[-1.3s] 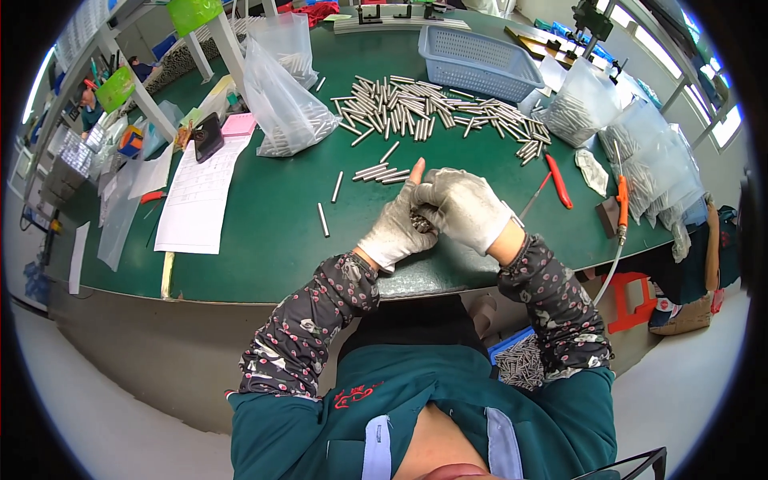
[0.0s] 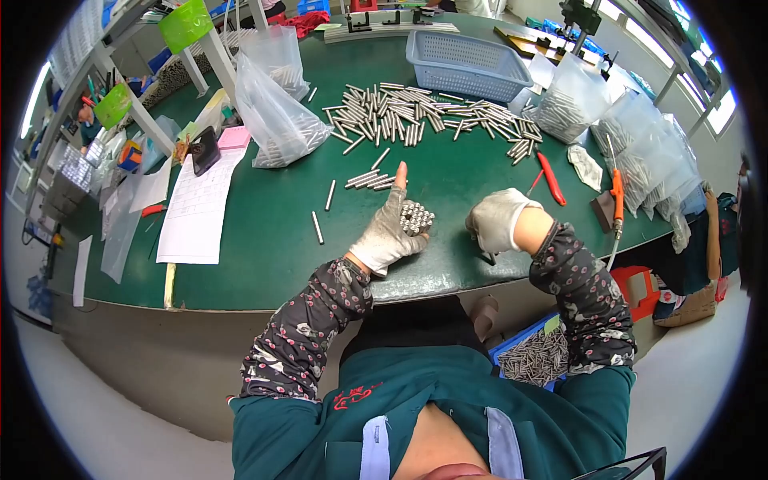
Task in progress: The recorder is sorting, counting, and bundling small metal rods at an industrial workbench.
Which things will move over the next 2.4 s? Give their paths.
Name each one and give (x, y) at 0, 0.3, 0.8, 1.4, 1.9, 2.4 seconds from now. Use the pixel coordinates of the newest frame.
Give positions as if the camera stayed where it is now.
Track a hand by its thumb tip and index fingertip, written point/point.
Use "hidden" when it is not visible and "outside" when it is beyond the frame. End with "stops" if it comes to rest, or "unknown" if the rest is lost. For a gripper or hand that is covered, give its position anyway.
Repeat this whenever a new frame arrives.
right hand: (487, 237)/(483, 236) (467, 211)/(459, 209) (421, 211)/(416, 201) (422, 207)/(419, 197) (442, 191)/(445, 187) (454, 224)/(454, 217)

